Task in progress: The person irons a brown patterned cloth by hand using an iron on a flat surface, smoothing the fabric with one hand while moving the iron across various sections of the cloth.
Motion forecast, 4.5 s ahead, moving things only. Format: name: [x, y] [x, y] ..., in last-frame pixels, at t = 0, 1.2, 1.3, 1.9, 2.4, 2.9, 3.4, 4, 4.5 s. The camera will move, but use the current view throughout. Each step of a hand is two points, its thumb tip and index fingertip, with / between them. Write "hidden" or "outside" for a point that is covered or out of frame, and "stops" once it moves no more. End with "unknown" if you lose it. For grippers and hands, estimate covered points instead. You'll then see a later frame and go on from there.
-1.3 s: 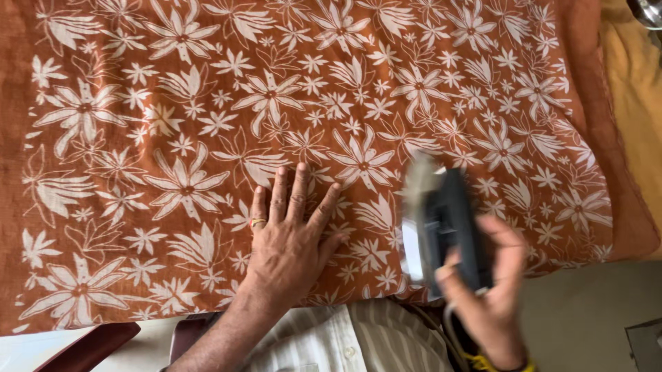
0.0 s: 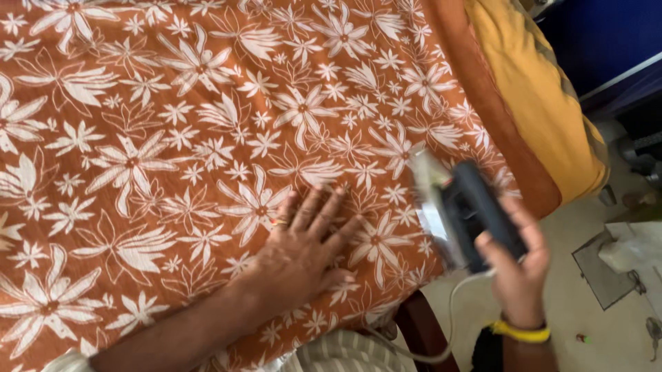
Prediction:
black and silver electric iron: [461, 212] [485, 198] [486, 195] [524, 180] [437, 196] [435, 122] [448, 82] [426, 73] [459, 59]
left hand: [361, 272]/[366, 206] [392, 241]/[401, 189] [393, 242]/[402, 187] [390, 237]/[407, 195] [354, 177]/[355, 128] [308, 134]/[293, 89] [298, 132]/[285, 78] [288, 118]/[280, 73] [295, 122]/[283, 66]
right hand: [483, 238]/[505, 201] [501, 216]/[522, 184] [503, 214]/[525, 183] [540, 199]/[565, 170] [466, 216]/[473, 179] [457, 130]/[479, 95] [450, 86]/[478, 58] [432, 79]/[455, 47] [465, 57]/[490, 39]

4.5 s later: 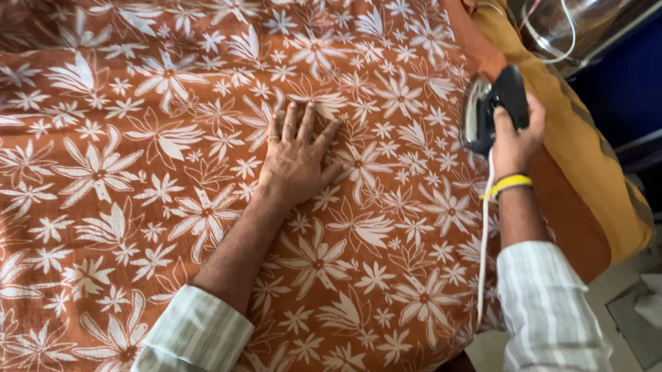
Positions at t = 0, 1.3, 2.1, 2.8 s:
black and silver electric iron: [493, 112] [490, 131] [437, 189] [506, 143]
left hand: [348, 166]/[339, 118] [364, 191]/[367, 149] stops
right hand: [500, 110]/[522, 95] [490, 138]/[515, 107] [465, 200]/[478, 160] [515, 158]/[537, 127]

